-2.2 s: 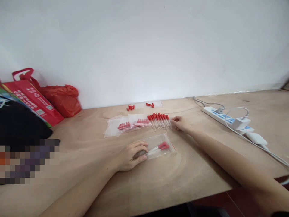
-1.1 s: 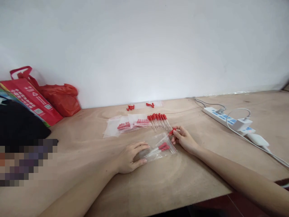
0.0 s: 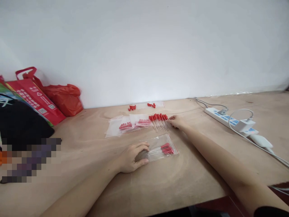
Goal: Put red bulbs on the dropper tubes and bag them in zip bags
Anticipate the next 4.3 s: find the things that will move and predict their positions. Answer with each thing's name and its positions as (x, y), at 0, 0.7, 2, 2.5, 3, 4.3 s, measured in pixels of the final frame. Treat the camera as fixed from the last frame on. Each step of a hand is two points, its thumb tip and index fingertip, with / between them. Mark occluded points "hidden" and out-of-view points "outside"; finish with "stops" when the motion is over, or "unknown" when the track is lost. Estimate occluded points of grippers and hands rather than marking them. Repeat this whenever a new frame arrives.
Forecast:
dropper with red bulb: (168, 121) (173, 119) (159, 145) (159, 145) (159, 145) hidden
dropper with red bulb: (165, 122) (165, 122) (165, 122) (169, 121) (180, 128) (157, 142)
left hand: (147, 162)/(150, 153) (147, 162)/(153, 152) (148, 161)/(153, 149) (147, 161)/(153, 151) (147, 161)/(153, 149) (148, 160)/(153, 146)
right hand: (166, 122)/(169, 120) (171, 119)/(171, 117) (168, 135)/(170, 140) (169, 121)/(170, 118) (179, 126)/(184, 123) (162, 137)/(165, 136)

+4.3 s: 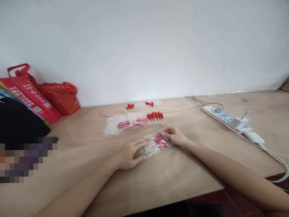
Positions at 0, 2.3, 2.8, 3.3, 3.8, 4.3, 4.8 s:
clear zip bag: (155, 143) (95, 130) stops
clear zip bag: hidden hidden (110, 126) (112, 126) (148, 140) (152, 144) (155, 145)
right hand: (160, 134)/(162, 134) (156, 137)/(157, 135) (157, 139)/(157, 136) (156, 139)/(156, 136) (160, 141)/(155, 133) (159, 131)/(159, 128) (163, 118)/(166, 113)

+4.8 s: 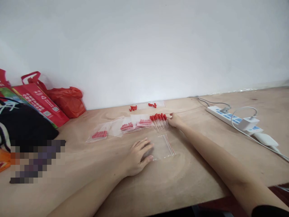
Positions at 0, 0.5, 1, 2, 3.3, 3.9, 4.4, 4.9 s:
dropper with red bulb: (167, 121) (179, 130) (176, 131) (162, 147) (160, 151) stops
dropper with red bulb: hidden (168, 122) (168, 122) (168, 122) (171, 118) (177, 129) (161, 145) (159, 149)
left hand: (152, 158)/(155, 146) (151, 158)/(154, 146) (151, 158)/(153, 145) (148, 158)/(152, 148) (147, 161)/(146, 157) (148, 160)/(152, 146) (148, 160)/(151, 144) (148, 160)/(152, 147)
right hand: (166, 119)/(169, 115) (177, 127)/(183, 117) (174, 130)/(178, 123) (170, 145)/(166, 147) (170, 118)/(171, 114) (176, 127)/(180, 124) (167, 142)/(165, 146) (168, 122)/(171, 123)

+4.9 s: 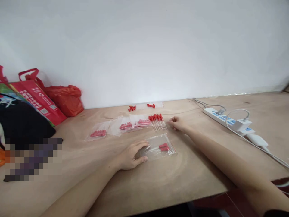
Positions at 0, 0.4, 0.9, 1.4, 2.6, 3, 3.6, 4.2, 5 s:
dropper with red bulb: (163, 121) (164, 121) (169, 121) (177, 128) (157, 145) (157, 145) hidden hidden hidden
dropper with red bulb: hidden hidden (165, 121) (165, 121) (165, 121) (166, 126) (166, 136) (157, 143) (156, 142)
left hand: (147, 159)/(150, 146) (146, 159)/(150, 147) (147, 159)/(151, 148) (146, 159)/(151, 145) (146, 159)/(146, 153) (146, 158)/(146, 153) (147, 158)/(150, 144) (147, 158)/(151, 145) (146, 159)/(152, 148)
right hand: (167, 122)/(170, 123) (160, 124)/(164, 122) (166, 122)/(167, 121) (176, 125)/(180, 119) (165, 122)/(168, 121) unknown

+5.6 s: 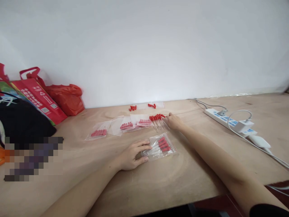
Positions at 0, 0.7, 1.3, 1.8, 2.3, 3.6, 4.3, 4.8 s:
dropper with red bulb: (166, 119) (180, 128) (188, 122) (184, 122) (178, 127) (174, 131) (161, 141) (156, 142)
dropper with red bulb: (163, 121) (163, 121) (186, 127) (166, 121) stops
right hand: (168, 122)/(166, 121) (177, 128)/(182, 119) (188, 119)/(192, 116) (184, 120)/(189, 117) (178, 123)/(183, 122) (173, 128)/(177, 127) (164, 136)/(164, 136) (169, 123)/(169, 124)

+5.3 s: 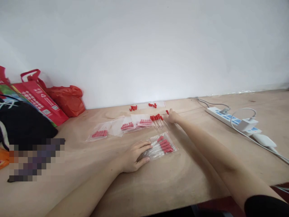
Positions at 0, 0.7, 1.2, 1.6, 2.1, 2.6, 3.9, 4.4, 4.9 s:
clear zip bag: (161, 145) (161, 146) (160, 146) (160, 146) (160, 145) (160, 145) (116, 117) (123, 125) (123, 125)
dropper with red bulb: (169, 124) (174, 130) (166, 136) (167, 136) (167, 136) (168, 134) (183, 130) (183, 133) (183, 133)
left hand: (148, 160)/(154, 148) (149, 159)/(153, 147) (149, 158)/(153, 143) (149, 159)/(153, 143) (149, 159)/(155, 146) (149, 159)/(155, 147) (122, 119)/(120, 116) (118, 130)/(116, 122) (114, 128)/(114, 129)

